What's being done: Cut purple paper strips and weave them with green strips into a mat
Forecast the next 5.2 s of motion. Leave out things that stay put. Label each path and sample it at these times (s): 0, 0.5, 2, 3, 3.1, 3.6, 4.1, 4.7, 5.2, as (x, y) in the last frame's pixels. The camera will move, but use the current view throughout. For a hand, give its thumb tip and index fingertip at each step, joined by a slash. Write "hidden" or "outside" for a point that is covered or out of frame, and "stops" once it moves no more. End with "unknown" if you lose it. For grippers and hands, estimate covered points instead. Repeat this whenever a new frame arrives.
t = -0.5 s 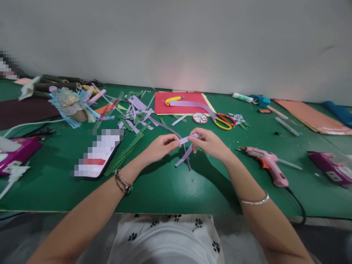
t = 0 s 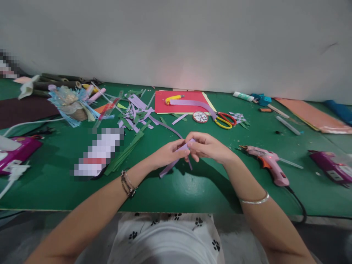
narrow purple paper strip: (179, 155) (177, 154) (186, 138) (178, 135) (180, 140) (178, 137) stops
left hand: (196, 153)/(192, 149) (190, 152)/(185, 151) (177, 144)/(180, 145) (170, 133)/(171, 125) (174, 137)/(176, 129) (179, 140)/(178, 130) (178, 137)/(177, 139) (176, 132)/(174, 134) (173, 132)/(174, 133)
right hand: (185, 145)/(187, 149) (185, 143)/(183, 142) (196, 132)/(196, 129) (193, 133)/(192, 131) (188, 137)/(187, 131) (181, 142)/(183, 148) stops

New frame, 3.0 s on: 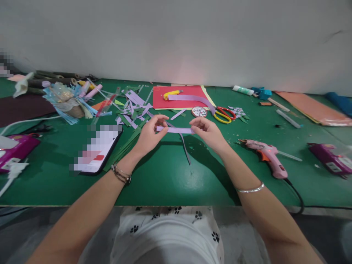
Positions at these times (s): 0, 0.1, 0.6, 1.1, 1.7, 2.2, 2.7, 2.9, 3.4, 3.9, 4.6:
narrow purple paper strip: (176, 130) (178, 135) (176, 132) (176, 131) (176, 130) (176, 130) (175, 126) (175, 125) (174, 123) (175, 122) (174, 127)
left hand: (168, 128)/(169, 120) (172, 132)/(174, 123) (177, 135)/(176, 125) (176, 132)/(175, 134) (174, 126)/(173, 129) (171, 127)/(172, 128) (165, 121)/(166, 124) (161, 119)/(162, 121) (158, 118)/(159, 121) (158, 117)/(159, 121) (159, 117)/(159, 113)
right hand: (191, 128)/(190, 125) (187, 131)/(185, 126) (180, 137)/(182, 143) (181, 137)/(181, 141) (180, 136)/(179, 140) (181, 136)/(181, 141) (185, 133)/(185, 138) (187, 132)/(187, 135) (189, 128)/(189, 134) (191, 125)/(189, 132) (189, 130)/(188, 139)

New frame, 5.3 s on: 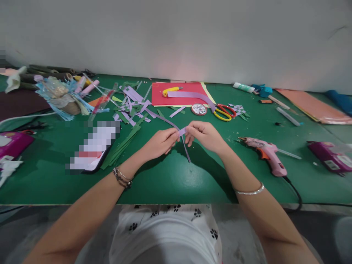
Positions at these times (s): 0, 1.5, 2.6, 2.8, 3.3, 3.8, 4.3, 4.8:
narrow purple paper strip: (180, 133) (168, 142) (151, 159) (149, 170) stops
narrow purple paper strip: (183, 141) (183, 141) (183, 141) (183, 141) (182, 118) (183, 108) (175, 150) (170, 154)
left hand: (182, 133)/(176, 143) (172, 166)/(169, 161) (154, 187)/(143, 204) (110, 136)/(123, 137) (121, 119)/(124, 103) (169, 104)/(178, 114) (193, 127)/(188, 136) (190, 135)/(190, 145)
right hand: (184, 129)/(188, 137) (187, 130)/(190, 139) (162, 137)/(164, 139) (162, 129)/(163, 123) (182, 119)/(175, 120) (185, 110)/(176, 110) (186, 117)/(177, 117) (183, 123)/(182, 120)

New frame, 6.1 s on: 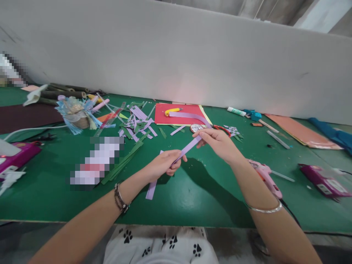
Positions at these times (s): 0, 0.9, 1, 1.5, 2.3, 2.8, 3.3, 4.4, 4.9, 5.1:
narrow purple paper strip: (187, 149) (179, 164) (179, 166) (175, 165) (174, 163) (173, 162) (172, 162) (176, 169) (188, 163) (186, 163)
left hand: (182, 151)/(185, 161) (169, 165)/(167, 178) (170, 166)/(167, 181) (175, 169)/(176, 174) (174, 165)/(175, 175) (168, 163)/(168, 177) (152, 162)/(153, 176) (159, 162)/(157, 143) (188, 165)/(185, 181) (186, 164)/(184, 179)
right hand: (198, 133)/(193, 138) (190, 163)/(193, 171) (188, 165)/(189, 170) (176, 164)/(182, 176) (177, 164)/(183, 175) (181, 165)/(184, 174) (195, 165)/(196, 171) (193, 164)/(198, 174) (187, 157)/(193, 169) (185, 154)/(196, 166)

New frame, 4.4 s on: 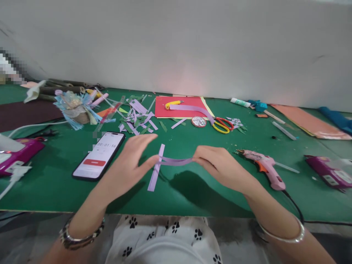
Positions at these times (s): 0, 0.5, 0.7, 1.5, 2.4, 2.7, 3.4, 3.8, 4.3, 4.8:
narrow purple paper strip: (156, 168) (156, 168) (156, 168) (156, 168) (145, 150) (144, 149) (138, 151) stops
narrow purple paper strip: (176, 161) (187, 155) (186, 155) (184, 156) (148, 166) (148, 153) (140, 156) stops
wide purple paper strip: (193, 109) (193, 109) (193, 109) (193, 109) (193, 109) (193, 109) (191, 107) (202, 105) (180, 160) (190, 177)
left hand: (159, 155)/(157, 136) (188, 157)/(186, 173) (187, 157)/(185, 172) (170, 167)/(165, 185) (138, 168)/(145, 160) (146, 172)/(151, 161) (146, 168)/(152, 161) (145, 167)/(152, 159) (168, 166)/(172, 164) (169, 178)/(172, 178)
right hand: (194, 156)/(199, 167) (187, 150)/(194, 161) (186, 147)/(196, 159) (196, 137)/(206, 146) (157, 143)/(163, 149) (151, 139)/(156, 144) (191, 108)/(190, 102) (193, 103)/(192, 106) (183, 165)/(185, 170) (191, 176)/(189, 178)

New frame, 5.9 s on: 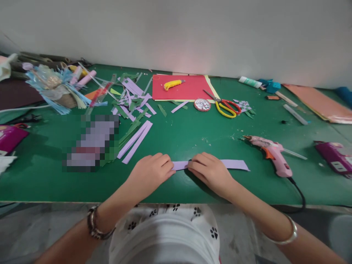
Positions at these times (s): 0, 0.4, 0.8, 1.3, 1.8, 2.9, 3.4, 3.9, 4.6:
wide purple paper strip: (195, 165) (195, 165) (193, 162) (192, 160) (190, 160) stops
left hand: (174, 167)/(168, 170) (99, 125)/(105, 121) (175, 173)/(176, 165) (172, 163)/(166, 167) (165, 161)/(160, 165) (153, 160)/(150, 166) (157, 162)/(151, 170) (159, 164)/(155, 171) (157, 161)/(151, 167)
right hand: (189, 168)/(188, 170) (188, 167)/(187, 169) (189, 166)/(187, 168) (185, 161)/(188, 164) (185, 159)/(190, 163) (187, 156)/(191, 163) (181, 160)/(180, 163) (179, 161)/(182, 166) (180, 158)/(188, 164)

